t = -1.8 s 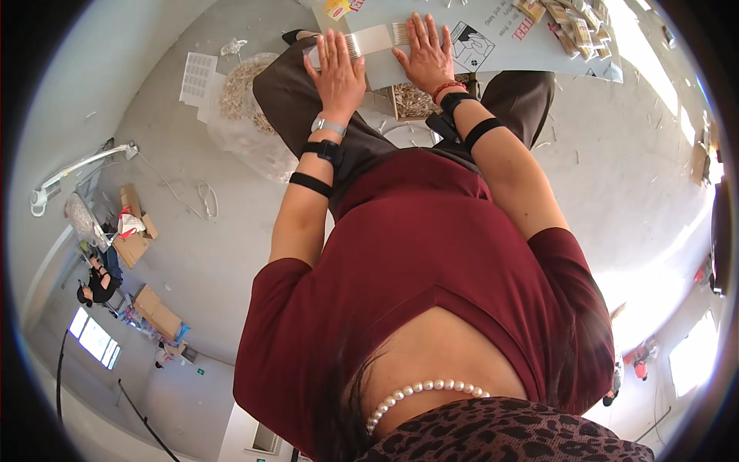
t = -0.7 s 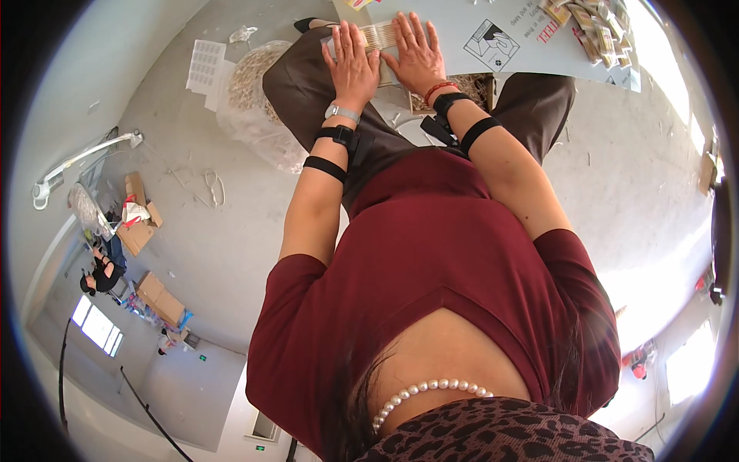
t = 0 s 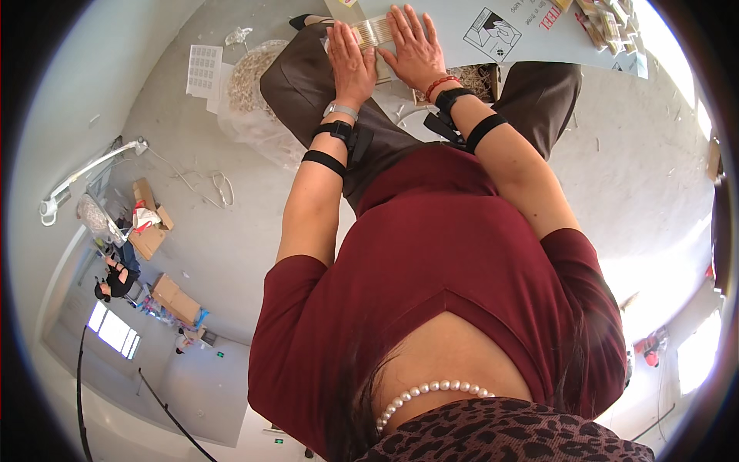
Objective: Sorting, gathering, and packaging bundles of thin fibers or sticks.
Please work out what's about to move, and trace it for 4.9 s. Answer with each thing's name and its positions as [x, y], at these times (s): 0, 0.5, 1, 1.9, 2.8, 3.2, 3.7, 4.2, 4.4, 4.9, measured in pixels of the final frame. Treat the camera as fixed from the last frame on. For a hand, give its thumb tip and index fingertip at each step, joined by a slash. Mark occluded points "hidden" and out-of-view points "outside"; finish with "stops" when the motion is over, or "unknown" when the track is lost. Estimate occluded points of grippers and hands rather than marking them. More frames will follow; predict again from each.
clear packet with yellow label: [350, 37] [352, 36] [353, 37] [354, 38] [365, 36] [367, 36] [367, 35] [362, 38] stops
aligned bundle of cotton swabs: [380, 30] [380, 29] [367, 33] [365, 36] [374, 31] [374, 31] [375, 32] [381, 32] [378, 33] [375, 34]

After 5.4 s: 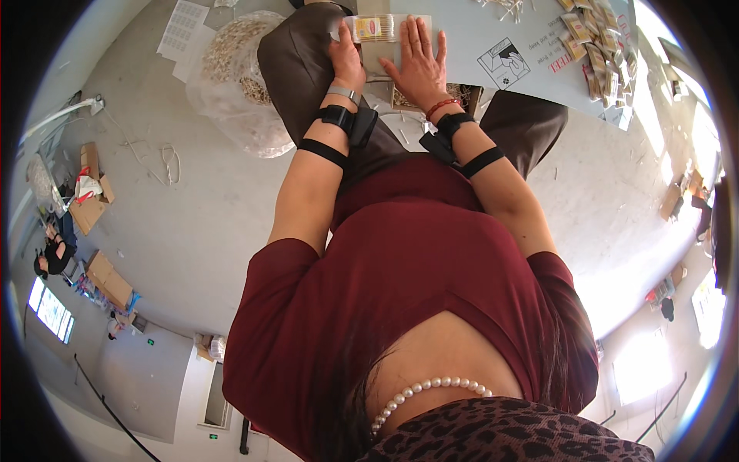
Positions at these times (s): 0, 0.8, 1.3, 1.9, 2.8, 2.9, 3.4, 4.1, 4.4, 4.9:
left hand: [339, 22]/[355, 24] [338, 14]/[351, 17] [329, 11]/[332, 14] [474, 15]/outside [475, 33]/outside [469, 28]/outside [459, 40]/[463, 23] [452, 37]/[450, 30] [440, 37]/[439, 34] [434, 28]/[431, 23]
right hand: [381, 58]/[404, 23] [377, 45]/[398, 10] [379, 42]/[400, 8] [480, 15]/outside [477, 51]/[501, 35] [472, 54]/[495, 37] [478, 64]/[490, 43] [494, 60]/[496, 50] stops

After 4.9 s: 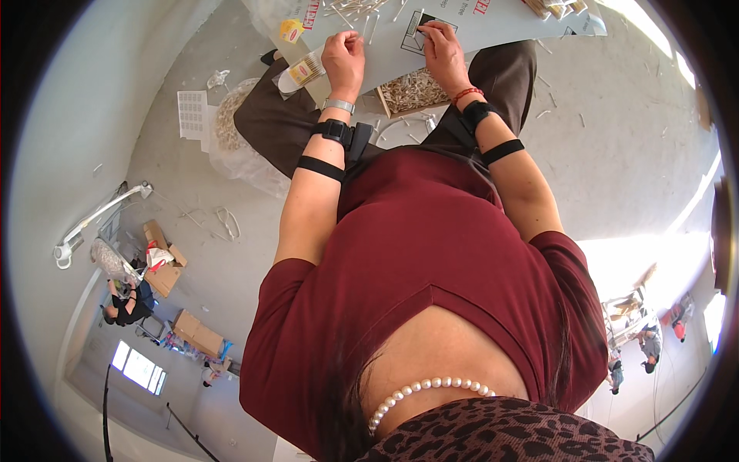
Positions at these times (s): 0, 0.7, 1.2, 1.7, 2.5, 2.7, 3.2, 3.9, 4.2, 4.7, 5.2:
loose bunch of cotton swabs: [366, 29] [375, 35] [382, 45] [391, 54] [390, 46] stops
left hand: [362, 39]/[357, 37] [366, 48]/[362, 48] [370, 55]/[370, 53] [378, 64]/[378, 60] [385, 59]/[384, 55] stops
right hand: [428, 39]/[421, 28] [429, 32]/[422, 20] [424, 19]/[417, 9] [420, 5]/outside [405, 6]/[398, 1] outside outside [391, 39]/[385, 36] [385, 9]/[385, 2] [387, 11]/[387, 6] [401, 14]/[404, 13]

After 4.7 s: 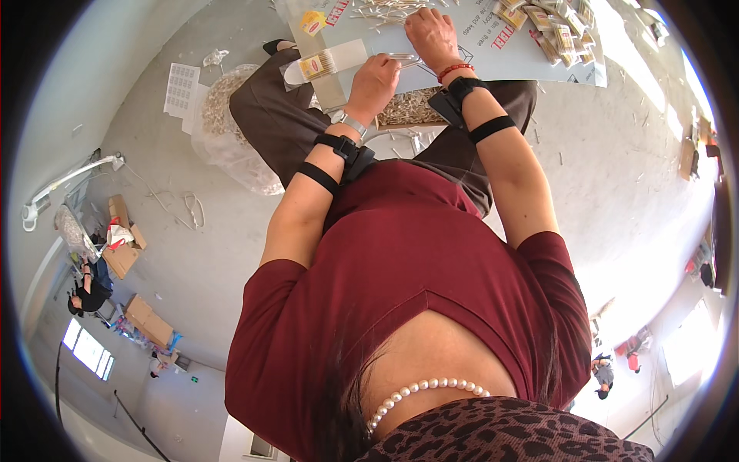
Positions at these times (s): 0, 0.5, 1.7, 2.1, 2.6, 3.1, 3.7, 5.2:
right hand: [408, 25]/[410, 21] [422, 32]/[425, 31] [405, 35]/[402, 26] [406, 33]/[403, 27] [408, 38]/[403, 33] [424, 44]/[425, 34] [419, 49]/[417, 46] [422, 18]/[422, 15]

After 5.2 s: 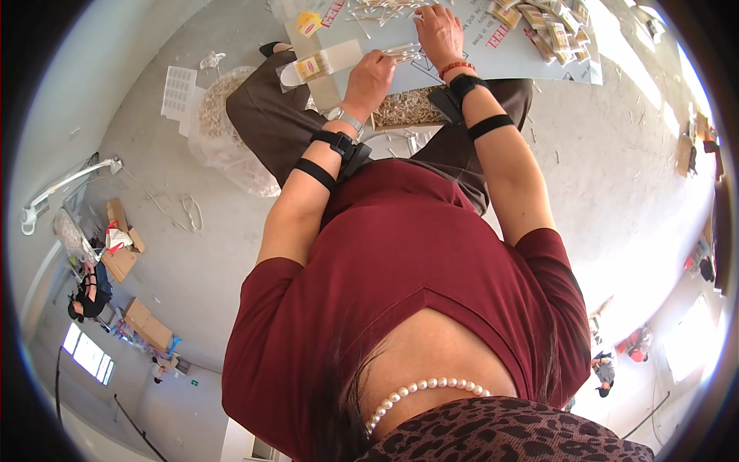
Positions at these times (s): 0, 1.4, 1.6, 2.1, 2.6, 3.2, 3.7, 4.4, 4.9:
left hand: [394, 66]/[394, 62] [389, 64]/[389, 60] [392, 63]/[392, 58] [354, 27]/[364, 23] [352, 25]/[359, 23] [382, 33]/[386, 27] [409, 75]/[401, 41] unknown
right hand: [419, 19]/[420, 15] [432, 48]/[430, 41] [418, 32]/[415, 26] [403, 56]/[400, 38] [407, 65]/[396, 44] [408, 61]/[407, 42] [412, 67]/[421, 44] stops

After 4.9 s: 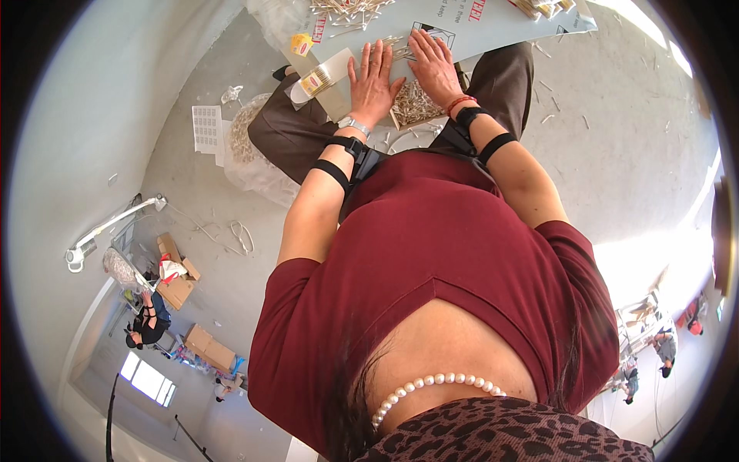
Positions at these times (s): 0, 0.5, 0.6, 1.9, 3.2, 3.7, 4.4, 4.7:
left hand: [404, 78]/[389, 46] [380, 60]/[379, 53] [381, 60]/[380, 54] outside outside [382, 51]/[356, 30] [405, 80]/[389, 50] [407, 80]/[397, 49]
right hand: [411, 61]/[410, 37] [400, 62]/[396, 49] [401, 62]/[395, 50] [401, 70]/[399, 48] [404, 67]/[403, 44] [409, 63]/[414, 33] [410, 64]/[406, 42] [411, 61]/[406, 41]

